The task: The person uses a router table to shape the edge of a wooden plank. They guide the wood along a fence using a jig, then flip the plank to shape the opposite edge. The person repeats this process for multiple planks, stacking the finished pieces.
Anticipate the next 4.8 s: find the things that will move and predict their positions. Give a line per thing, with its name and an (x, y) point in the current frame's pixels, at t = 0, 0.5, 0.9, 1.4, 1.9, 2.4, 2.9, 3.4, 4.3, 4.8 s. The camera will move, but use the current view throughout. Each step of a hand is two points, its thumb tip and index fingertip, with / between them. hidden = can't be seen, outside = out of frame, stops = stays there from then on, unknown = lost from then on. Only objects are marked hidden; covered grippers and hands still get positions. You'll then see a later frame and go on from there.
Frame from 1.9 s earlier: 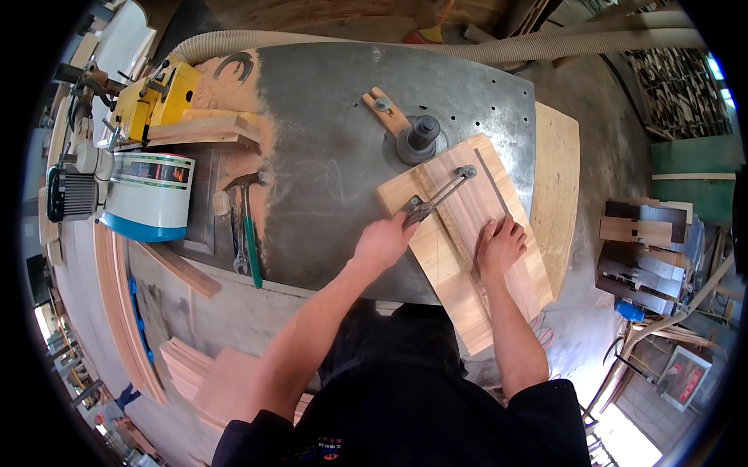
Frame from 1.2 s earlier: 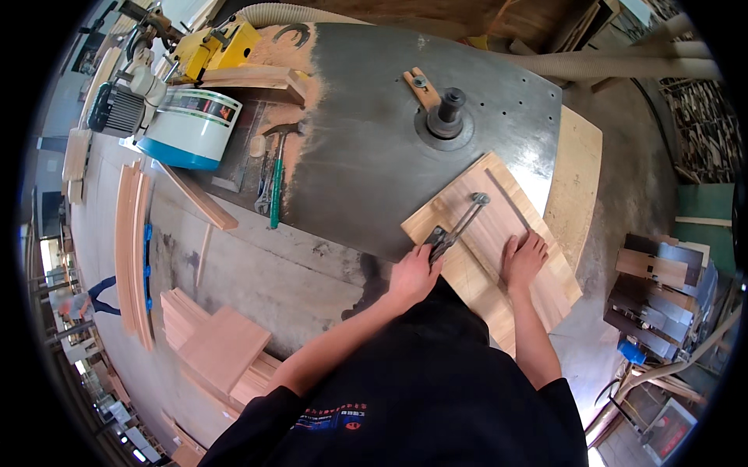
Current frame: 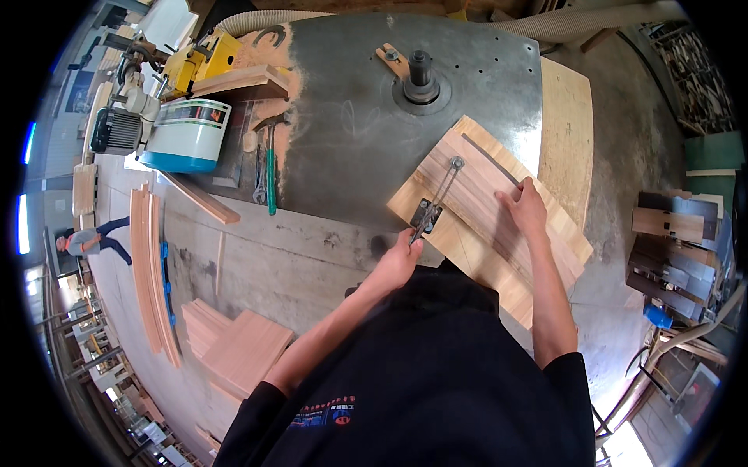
wooden jig with toggle clamp: (472, 243) (472, 244) (467, 247) (444, 228) (433, 211) (431, 206) (437, 198) (441, 193) (452, 196) (465, 235)
pinkish wooden plank: (498, 214) (499, 213) (500, 216) (480, 201) (472, 185) (474, 180) (478, 174) (483, 173) (489, 170) (498, 201)
left hand: (419, 242)/(412, 235) (423, 233)/(406, 220) (416, 226)/(405, 219) (393, 207)/(384, 201) (387, 191)/(379, 186) (393, 183)/(387, 179) (399, 170)/(392, 167) (411, 163)/(401, 162) (419, 147)/(409, 147) (421, 222)/(410, 216)
right hand: (499, 193)/(521, 191) (497, 197)/(515, 192) (491, 193)/(510, 191) (474, 180)/(489, 178) (475, 172)/(484, 170) (481, 168)/(492, 165) (488, 164)/(499, 163) (497, 165)/(507, 164) (505, 157)/(512, 160) (501, 188)/(510, 182)

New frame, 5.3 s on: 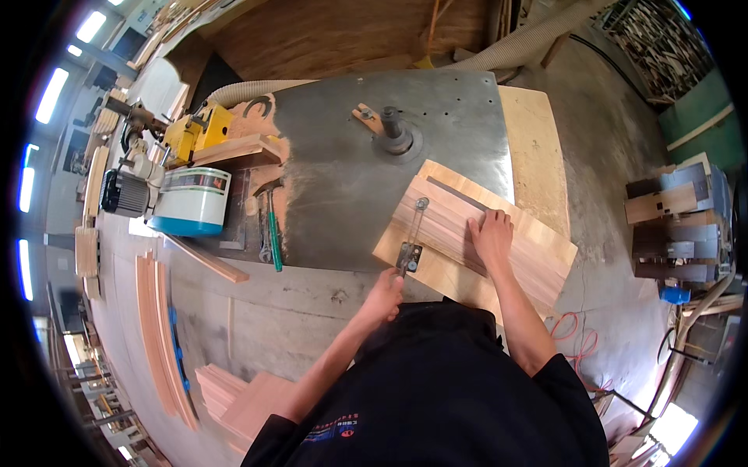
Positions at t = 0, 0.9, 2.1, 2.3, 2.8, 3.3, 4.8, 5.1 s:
wooden jig with toggle clamp: (456, 272) (457, 277) (438, 267) (429, 261) (423, 247) (429, 238) (445, 227) (454, 263)
pinkish wooden plank: (480, 239) (482, 244) (466, 229) (458, 225) (454, 213) (460, 204) (476, 199) (480, 230)
left hand: (400, 279)/(396, 272) (392, 276)/(390, 270) (393, 256)/(384, 252) (385, 247)/(376, 244) (383, 233)/(377, 229) (390, 219)/(382, 218) (404, 197)/(395, 197) (409, 256)/(398, 252)
right hand: (473, 223)/(488, 216) (462, 210)/(485, 208) (453, 207)/(468, 206) (448, 201)/(461, 202) (454, 194)/(465, 198) (463, 188)/(473, 192) (479, 177)/(488, 182) (473, 206)/(481, 206)

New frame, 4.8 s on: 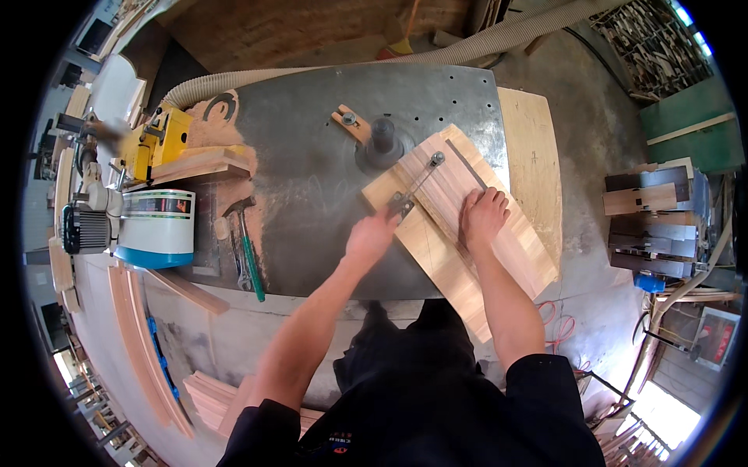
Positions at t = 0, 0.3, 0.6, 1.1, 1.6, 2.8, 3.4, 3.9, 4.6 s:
wooden jig with toggle clamp: (439, 249) (448, 284) (449, 292) (450, 294) (450, 294) (452, 294) (445, 293) (422, 279) (421, 268)
pinkish wooden plank: (472, 218) (476, 251) (478, 260) (476, 260) (472, 259) (477, 259) (474, 254) (450, 238) (451, 230)
left hand: (396, 220)/(385, 217) (403, 282)/(389, 275) (389, 296)/(381, 282) (386, 297)/(385, 305) (383, 299)/(379, 294) (395, 296)/(378, 283) (400, 289)/(386, 281) (371, 270)/(361, 263) (377, 260)/(369, 251)
right hand: (477, 194)/(485, 199) (470, 226)/(478, 226) (462, 235)/(480, 232) (459, 233)/(479, 223) (455, 230)/(476, 219) (463, 232)/(479, 229) (467, 228)/(476, 230) (451, 217)/(458, 219) (461, 212)/(468, 215)

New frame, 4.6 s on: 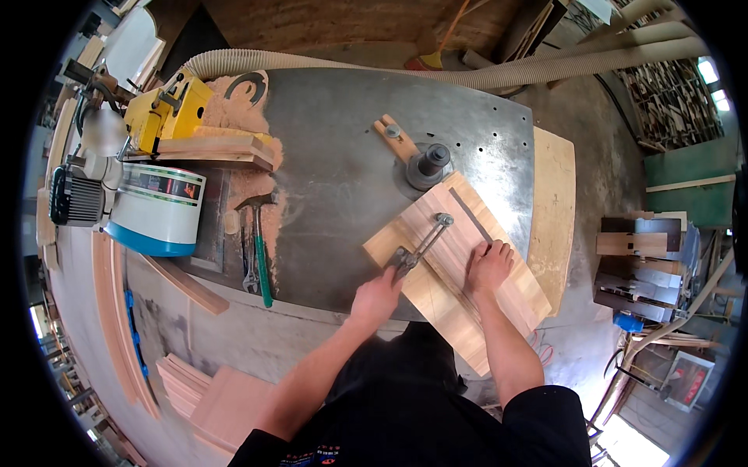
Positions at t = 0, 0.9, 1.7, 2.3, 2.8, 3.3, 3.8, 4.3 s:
wooden jig with toggle clamp: (438, 292) (444, 285) (448, 281) (450, 279) (452, 279) (453, 277) (454, 278) (460, 276)
pinkish wooden plank: (472, 259) (479, 254) (484, 253) (486, 251) (489, 251) stops
left hand: (401, 281)/(392, 271) (408, 268)/(398, 261) (412, 259)/(402, 252) (417, 252)/(405, 248) (419, 249)/(408, 245) (420, 247)/(409, 243) (422, 246)/(409, 243) (424, 242)/(412, 237)
right hand: (485, 244)/(491, 248) (492, 238)/(497, 244) (497, 236)/(502, 241) (500, 233)/(505, 240) stops

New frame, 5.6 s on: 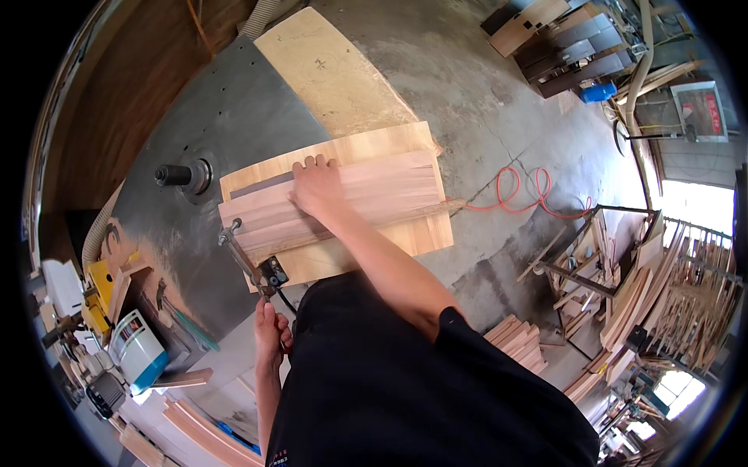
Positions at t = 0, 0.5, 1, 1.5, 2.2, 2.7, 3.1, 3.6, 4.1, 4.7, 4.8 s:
wooden jig with toggle clamp: (330, 252) (337, 246) (337, 246) (337, 246) (337, 246) (337, 246) (328, 248) (307, 255) (279, 253) (268, 246) (268, 245)
pinkish wooden plank: (327, 203) (328, 205) (331, 201) (333, 202) (337, 203) (335, 202) (329, 207) (312, 196) (290, 193) (282, 191) (281, 191)
left hand: (267, 303)/(268, 294) (263, 306)/(266, 299) (260, 307)/(262, 302) (259, 306)/(265, 314) (255, 303)/(264, 320) (254, 304)/(262, 307) (276, 297)/(271, 293) (287, 278)/(275, 278) (257, 270)/(251, 267) (250, 264)/(246, 260) (250, 263)/(245, 259)
right hand: (292, 194)/(302, 172) (287, 198)/(300, 173) (283, 200)/(295, 175) (283, 200)/(294, 174) (283, 197)/(291, 175) (287, 189)/(291, 179) (302, 191)/(310, 180) (288, 187)/(298, 177) (271, 178)/(281, 172) (271, 172)/(282, 169) (271, 170)/(281, 167)

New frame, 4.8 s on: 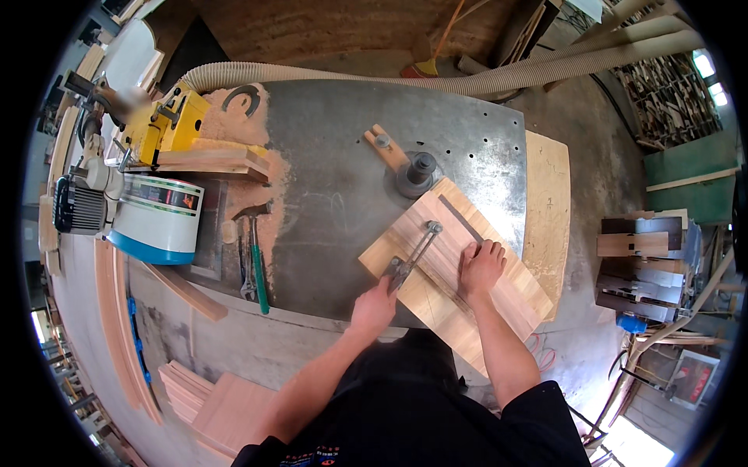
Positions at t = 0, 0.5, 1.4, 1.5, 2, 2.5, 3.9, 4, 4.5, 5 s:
wooden jig with toggle clamp: (435, 298) (436, 292) (440, 288) (440, 287) (443, 284) (444, 282) (448, 280) stops
pinkish wooden plank: (466, 264) (469, 261) (475, 257) (476, 256) (479, 255) stops
left hand: (395, 290)/(388, 279) (400, 285)/(391, 274) (402, 275)/(396, 263) (403, 274)/(396, 263) (405, 269)/(398, 260) (407, 265)/(400, 257) (411, 259)/(404, 250) stops
right hand: (474, 244)/(481, 249) (479, 241)/(487, 246) (484, 237)/(491, 243) (485, 236)/(492, 242) (488, 234)/(494, 241) (490, 233)/(496, 240) stops

